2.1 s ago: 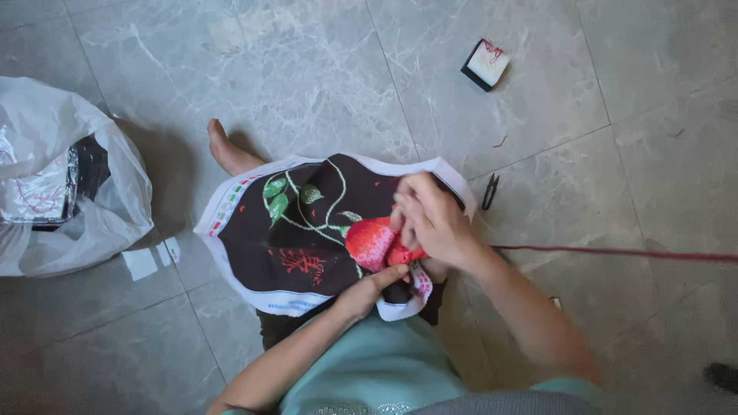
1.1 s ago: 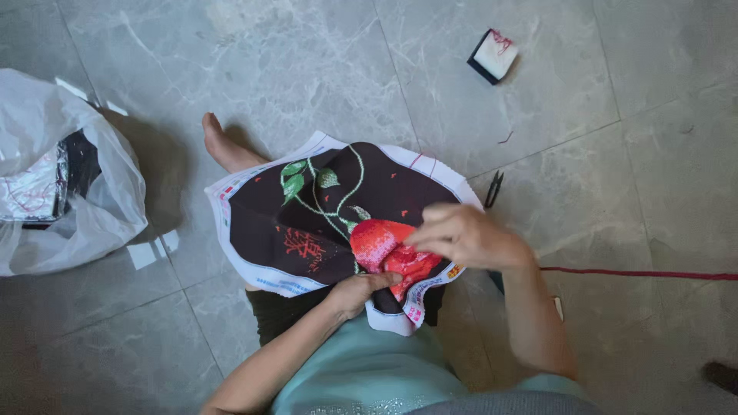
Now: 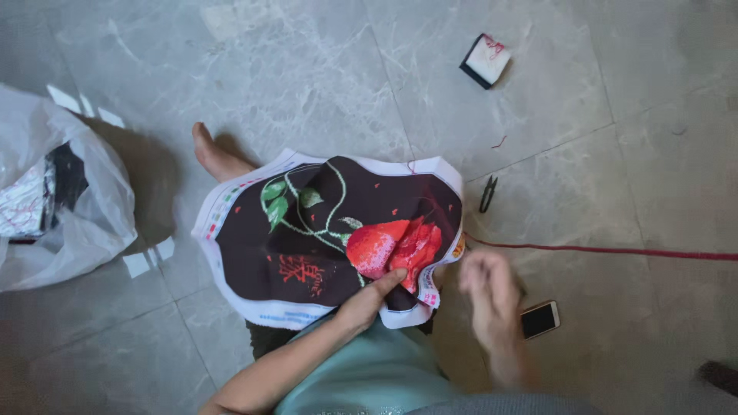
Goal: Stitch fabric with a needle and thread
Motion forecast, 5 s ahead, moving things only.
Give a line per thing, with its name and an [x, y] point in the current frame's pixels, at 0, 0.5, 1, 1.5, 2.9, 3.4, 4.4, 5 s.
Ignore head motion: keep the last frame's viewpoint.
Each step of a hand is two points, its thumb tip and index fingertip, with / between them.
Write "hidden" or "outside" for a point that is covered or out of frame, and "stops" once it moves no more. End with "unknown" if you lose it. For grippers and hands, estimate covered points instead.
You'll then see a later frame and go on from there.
needle with red thread: [467, 256] [414, 277] [417, 275] [416, 274] [418, 278] [416, 276] [420, 278] [409, 220]
left hand: [410, 269]/[419, 270] [403, 270]/[411, 267] [404, 273]/[412, 268] [404, 272]/[413, 266] [403, 271]/[409, 269] [406, 272]/[411, 271] [407, 278]/[416, 282] [421, 285]/[425, 287]
right hand: [466, 268]/[461, 255] [416, 284]/[415, 276] [421, 286]/[419, 276] [421, 286]/[418, 275] [424, 287]/[418, 285] [421, 285]/[415, 280] [422, 284]/[423, 276] [421, 214]/[418, 218]

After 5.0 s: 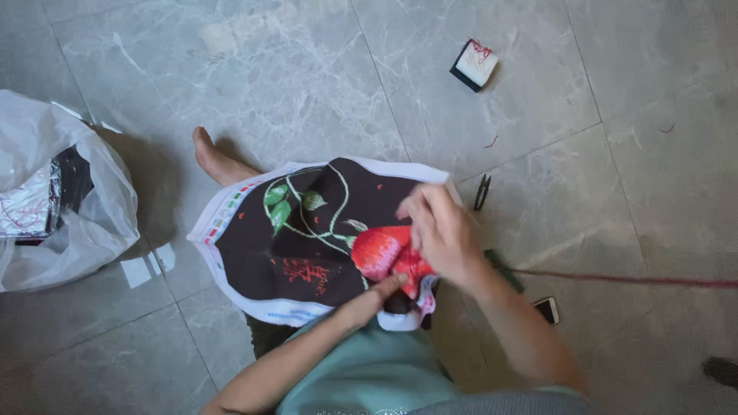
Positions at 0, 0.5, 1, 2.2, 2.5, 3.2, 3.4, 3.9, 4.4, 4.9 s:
needle with red thread: [402, 207] [471, 43] [394, 239] [406, 239] [429, 232] [414, 270] stops
left hand: [417, 278]/[422, 281] [395, 270]/[399, 276] [398, 267]/[401, 273] [402, 266]/[409, 271] [406, 267]/[413, 268] [402, 267]/[413, 261] [402, 266]/[413, 259] [402, 267]/[414, 259] [403, 266]/[413, 259] [401, 265]/[411, 264]
right hand: [414, 201]/[411, 205] [457, 43]/[455, 20] [407, 246]/[394, 239] [404, 247]/[406, 245] [425, 255]/[424, 237] [416, 280]/[414, 272] stops

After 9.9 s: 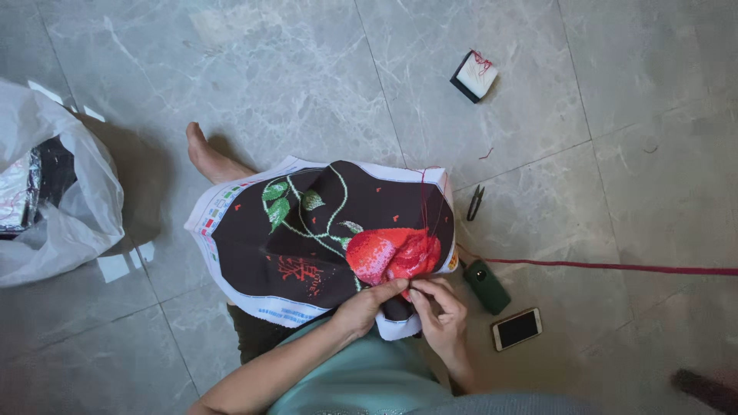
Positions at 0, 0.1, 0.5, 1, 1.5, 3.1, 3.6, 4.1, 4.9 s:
needle with red thread: [409, 284] [410, 284] [411, 284] [407, 280] [410, 275] [499, 124] [448, 207] [409, 272] [414, 281]
left hand: [404, 283]/[411, 282] [404, 283]/[411, 283] [404, 285]/[411, 291] [404, 287]/[410, 293] [411, 292]/[414, 299] [382, 295]/[386, 288] [387, 291]/[389, 292] [393, 276]/[402, 270] [397, 277]/[402, 275]
right hand: [415, 292]/[412, 284] [415, 293]/[412, 286] [416, 289]/[415, 282] [413, 287]/[409, 278] [414, 271]/[412, 274] [543, 97]/[535, 91] unknown

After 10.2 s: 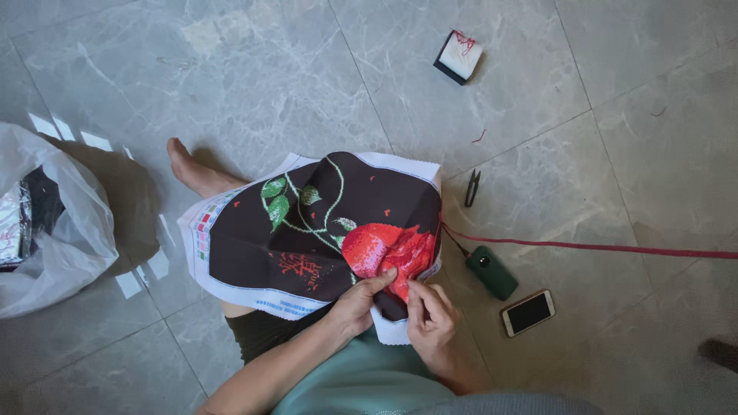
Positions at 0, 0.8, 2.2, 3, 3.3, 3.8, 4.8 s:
needle with red thread: [408, 281] [408, 281] [407, 280] [402, 277] [393, 283] [402, 147] [411, 276]
right hand: [414, 291]/[408, 282] [415, 292]/[408, 281] [413, 289]/[410, 282] [409, 282]/[406, 272] [398, 282]/[394, 279] [406, 151]/[396, 158] [423, 278]/[415, 275]

